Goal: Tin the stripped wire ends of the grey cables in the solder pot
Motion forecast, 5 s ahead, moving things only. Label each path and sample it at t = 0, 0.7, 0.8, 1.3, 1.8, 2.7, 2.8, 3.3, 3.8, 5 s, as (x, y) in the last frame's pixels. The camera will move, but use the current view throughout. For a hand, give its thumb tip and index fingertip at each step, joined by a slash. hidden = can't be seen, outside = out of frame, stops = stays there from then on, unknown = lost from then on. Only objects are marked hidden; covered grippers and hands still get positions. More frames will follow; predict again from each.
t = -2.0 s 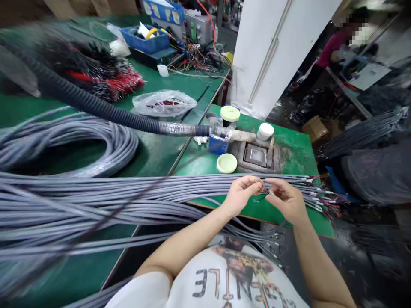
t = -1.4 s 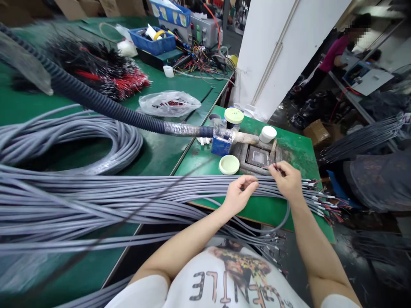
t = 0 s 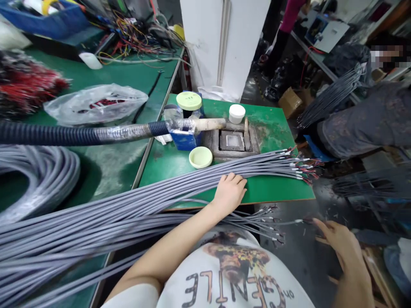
grey cable with stripped ends: hidden hidden hidden hidden hidden (301, 200) (296, 203) (255, 186) (253, 186) (248, 184)
left hand: (247, 189)/(247, 183) (264, 182)/(267, 175) (263, 178)/(267, 170) (265, 178)/(262, 179) (267, 184)/(269, 174) (286, 212)/(287, 210) (281, 213)/(281, 213) (245, 172)/(241, 173) (250, 171)/(244, 168) (247, 165)/(241, 166)
right hand: (317, 219)/(323, 229) (280, 185)/(278, 179) (283, 179)/(286, 169) (284, 167)/(283, 162) (283, 168)/(282, 164) (325, 181)/(315, 173) (309, 180)/(299, 173) (261, 195)/(253, 194) (256, 195)/(248, 194) (249, 188)/(247, 196)

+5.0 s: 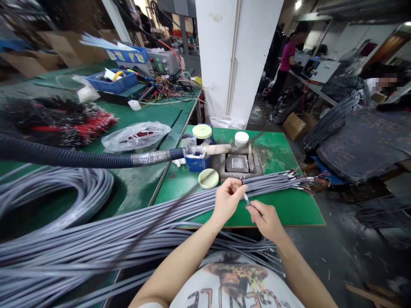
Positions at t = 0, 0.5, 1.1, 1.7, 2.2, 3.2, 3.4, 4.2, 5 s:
grey cable with stripped ends: (249, 204) (270, 238) (269, 236) (261, 237) (261, 228) (256, 219) (257, 220) (268, 210) (266, 209)
left hand: (247, 186)/(241, 187) (256, 214)/(260, 213) (250, 204)/(250, 205) (237, 203)/(236, 205) (202, 194)/(205, 194) (198, 194)/(199, 193) stops
right hand: (249, 209)/(248, 216) (258, 205)/(246, 200) (254, 206)/(252, 210) (242, 201)/(243, 209) (237, 190)/(243, 199) (211, 174)/(214, 176) (211, 174)/(213, 176) (246, 157)/(249, 163) (243, 158)/(248, 162)

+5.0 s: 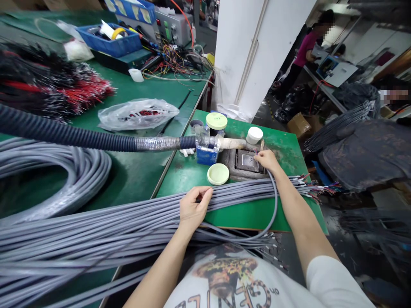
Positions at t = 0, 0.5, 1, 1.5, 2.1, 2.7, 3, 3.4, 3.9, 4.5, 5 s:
grey cable with stripped ends: (275, 214) (269, 218) (266, 217) (277, 209) (275, 208) (275, 243) (277, 245) (273, 248) (258, 250) (252, 241) (251, 236)
left hand: (210, 191)/(211, 191) (211, 190)/(212, 192) (210, 191)/(212, 192) (211, 191)/(212, 192) (211, 191)/(213, 192) (238, 191)/(236, 185) unknown
right hand: (255, 157)/(260, 162) (228, 166)/(237, 171) (224, 166)/(230, 171) (254, 157)/(259, 162) (253, 158)/(257, 162) (238, 186)/(243, 196) (243, 199)/(236, 189) (249, 205)/(244, 186) (249, 200)/(247, 206) (246, 201)/(247, 211) (250, 205)/(244, 201)

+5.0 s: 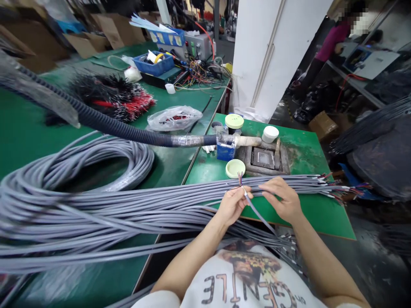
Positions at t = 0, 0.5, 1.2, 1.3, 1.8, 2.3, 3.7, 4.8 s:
grey cable with stripped ends: (265, 222) (302, 210) (287, 189) (287, 189) (306, 187) (298, 188) (248, 211) hidden
left hand: (245, 190)/(250, 190) (237, 186)/(241, 183) (225, 180)/(228, 179) (225, 180)/(228, 179) (226, 182)/(228, 178) (226, 182)/(228, 179) (251, 198)/(253, 212) (272, 200)/(273, 195)
right hand: (264, 194)/(258, 189) (264, 173)/(256, 168) (245, 152)/(243, 154) (245, 152)/(243, 154) (278, 145)/(273, 146) (283, 145)/(278, 146) (256, 229)/(244, 227) (330, 264)/(318, 251)

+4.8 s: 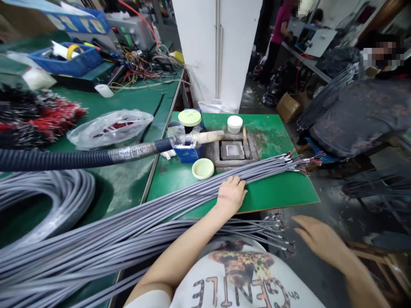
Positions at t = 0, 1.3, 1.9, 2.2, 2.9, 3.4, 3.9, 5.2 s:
grey cable with stripped ends: hidden (250, 206) (246, 203) (247, 200) (239, 188) (253, 207) (253, 203) (253, 201)
left hand: (245, 189)/(245, 184) (246, 205)/(252, 203) (226, 192)/(226, 194) (233, 195)/(232, 196) (227, 189)/(226, 192) (215, 194)/(217, 192) stops
right hand: (301, 229)/(292, 221) (251, 213)/(251, 220) (248, 206)/(244, 212) (243, 204)/(238, 192) (229, 186)/(226, 186) (207, 160)/(209, 164) (208, 158)/(211, 160) (211, 155)/(213, 159)

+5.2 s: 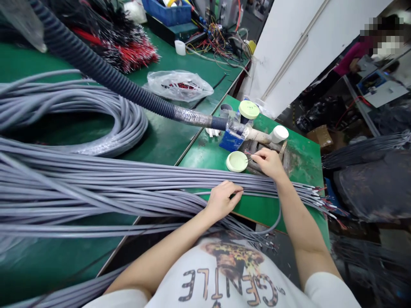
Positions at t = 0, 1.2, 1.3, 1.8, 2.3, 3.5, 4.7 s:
grey cable with stripped ends: (278, 221) (283, 214) (283, 214) (283, 220) (283, 229) (273, 231) (271, 226)
left hand: (241, 193)/(244, 193) (241, 193)/(243, 193) (241, 193)/(243, 193) (253, 189)/(253, 183) (257, 177)/(258, 177) (275, 205)/(276, 210) (250, 181)/(255, 180)
right hand: (254, 155)/(252, 159) (276, 157)/(275, 159) (275, 157)/(275, 159) (272, 169)/(268, 172) (264, 191)/(261, 175) (277, 176)/(275, 184) (272, 198)/(266, 189)

